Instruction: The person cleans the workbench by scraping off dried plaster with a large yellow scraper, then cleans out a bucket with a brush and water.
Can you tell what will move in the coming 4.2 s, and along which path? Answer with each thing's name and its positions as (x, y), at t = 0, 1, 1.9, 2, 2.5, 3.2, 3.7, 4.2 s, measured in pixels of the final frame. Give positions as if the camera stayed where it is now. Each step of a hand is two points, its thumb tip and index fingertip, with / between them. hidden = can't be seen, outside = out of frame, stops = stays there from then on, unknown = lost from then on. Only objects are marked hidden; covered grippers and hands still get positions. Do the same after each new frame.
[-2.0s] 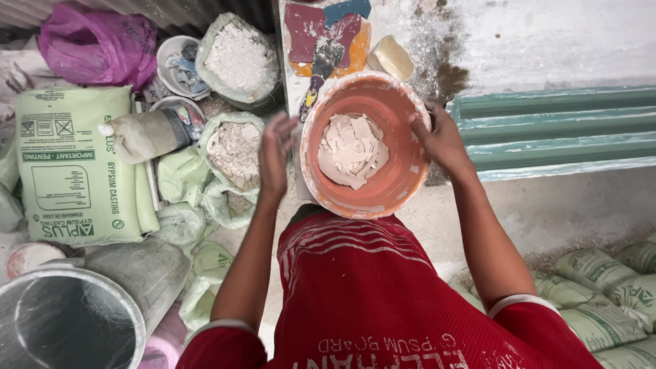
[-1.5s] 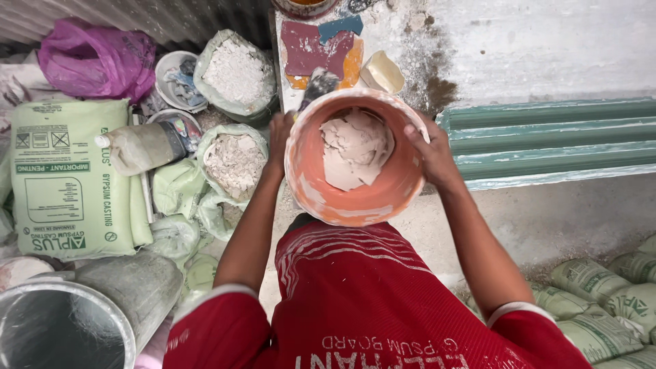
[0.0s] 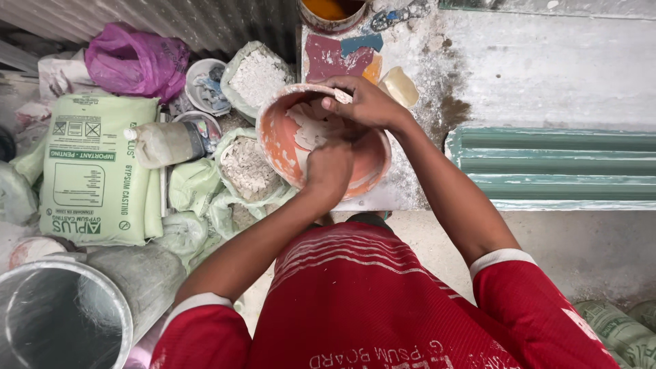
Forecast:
orange plastic bucket: (323, 141) (322, 142) (323, 143) (322, 138) (319, 135) (320, 129) (327, 126) (326, 128)
putty knife with purple and yellow handle: hidden hidden (332, 131) (330, 131) (319, 129) (353, 156) (299, 157) (286, 148)
left hand: (338, 164)/(335, 170) (310, 150)/(304, 152) (329, 149)/(328, 158) (322, 138)/(322, 148) (307, 144)/(310, 151) (335, 177)/(338, 172) (284, 189)/(290, 173) (269, 173)/(287, 158)
right hand: (320, 106)/(318, 99) (314, 106)/(313, 97) (320, 107)/(317, 97) (320, 108)/(317, 96) (327, 107)/(326, 99) (327, 105)/(325, 95) (347, 97)/(347, 85) (339, 99)/(338, 91)

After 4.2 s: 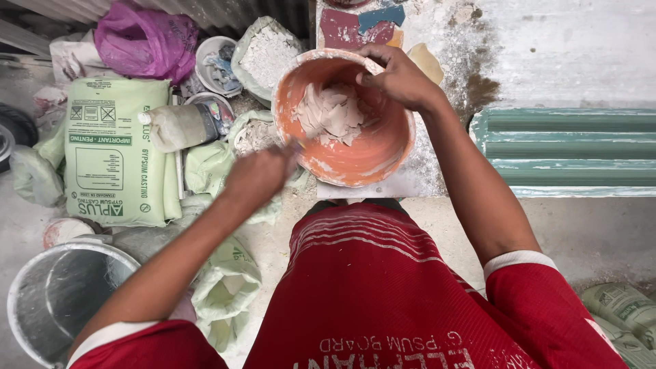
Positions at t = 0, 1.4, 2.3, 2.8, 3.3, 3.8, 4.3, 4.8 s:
orange plastic bucket: (343, 117) (348, 116) (342, 126) (351, 110) (419, 123) (360, 167) (277, 268) (248, 215)
putty knife with purple and yellow handle: (302, 141) (354, 127) (329, 87) (293, 101) (349, 93) (355, 92) (362, 91) (362, 91)
left hand: (284, 165)/(302, 149) (342, 149)/(346, 139) (328, 115)/(319, 118) (284, 123)/(282, 106) (354, 138)/(341, 109) (310, 187)/(303, 171) (254, 295)/(262, 280) (239, 238)/(237, 236)
right hand: (358, 84)/(356, 76) (362, 81)/(359, 72) (349, 94)/(346, 82) (382, 87)/(387, 64) (471, 149)/(465, 133) (418, 169)/(404, 168) (310, 233)/(301, 217) (271, 199)/(261, 205)

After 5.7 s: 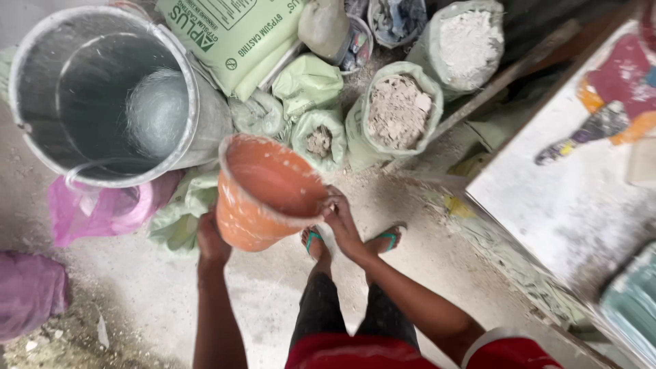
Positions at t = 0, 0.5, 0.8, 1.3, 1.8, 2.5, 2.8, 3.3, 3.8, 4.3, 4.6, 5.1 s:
orange plastic bucket: (269, 193) (494, 187) (596, 193) outside outside outside outside outside outside outside outside outside
putty knife with purple and yellow handle: (584, 133) (584, 133) (589, 132) (598, 129) (592, 72) (564, 140) (622, 114) (646, 147) (625, 98) (538, 105) (492, 110) (589, 68)
left hand: (215, 207)/(225, 199) (400, 187)/(411, 180) (501, 186)/(499, 175) (585, 168)/(579, 141) (639, 85)/(634, 55) (566, 167)/(557, 159) (602, 142)/(604, 135) (633, 164)/(633, 163) (627, 110)/(622, 101) (514, 97)/(500, 97) (497, 131)/(483, 124) (576, 87)/(578, 74)
right hand: (330, 209)/(329, 200) (596, 258)/(606, 242) outside outside outside outside outside outside outside outside/(644, 117) outside outside

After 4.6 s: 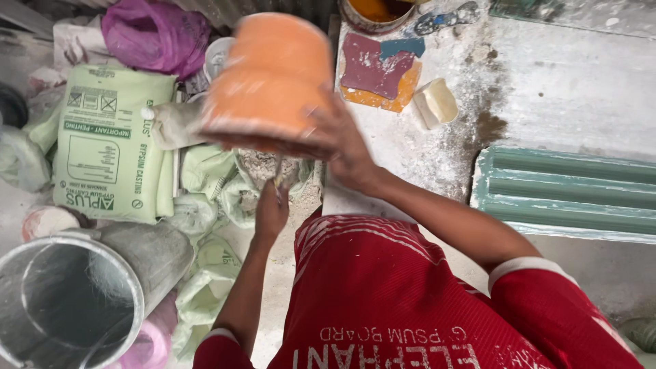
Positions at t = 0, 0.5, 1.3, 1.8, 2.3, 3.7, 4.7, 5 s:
orange plastic bucket: (271, 87) (406, 138) (416, 150) (410, 150) (406, 154) (359, 130) (371, 136) (368, 134)
putty knife with purple and yellow handle: (279, 174) (322, 98) (383, 74) stops
wide paintbrush with yellow bristles: outside outside outside outside outside (364, 176) (355, 156) (368, 183)
left hand: (287, 191)/(279, 189) (319, 121)/(317, 108) outside outside outside (380, 176)/(372, 168) (358, 158)/(348, 160) (385, 196)/(383, 185)
right hand: (330, 146)/(305, 141) (459, 159)/(477, 119) (466, 151)/(476, 130) (456, 153)/(467, 127) (450, 157)/(449, 144) (392, 192)/(411, 151) (392, 201)/(394, 185) (391, 199)/(393, 180)

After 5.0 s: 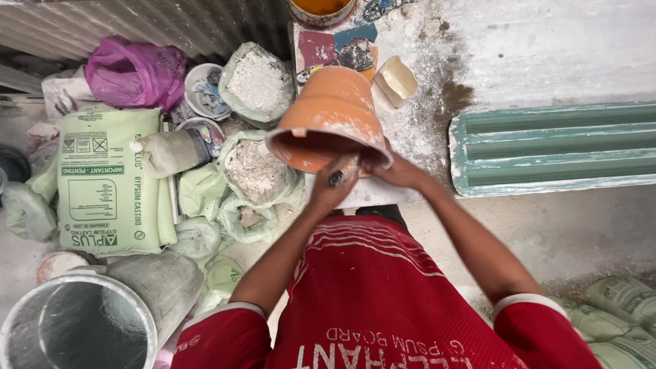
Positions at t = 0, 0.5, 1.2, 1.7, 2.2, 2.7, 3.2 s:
orange plastic bucket: (330, 119) (335, 118) (349, 124) (331, 120) (336, 123) (329, 121) (332, 148)
wide paintbrush with yellow bristles: (344, 169) (347, 148) (341, 136) (317, 140) (335, 145) (312, 147) (330, 129)
left hand: (360, 177)/(357, 167) (369, 156)/(362, 148) (346, 142)/(343, 145) (322, 153)/(324, 157) (331, 148)/(328, 148) (328, 158)/(326, 153) (352, 135)/(343, 108)
right hand: (363, 177)/(365, 160) (364, 178)/(379, 143) (376, 184)/(396, 136) (363, 175)/(361, 170) (386, 174)/(380, 120) (361, 174)/(365, 144) (365, 125)/(370, 111)

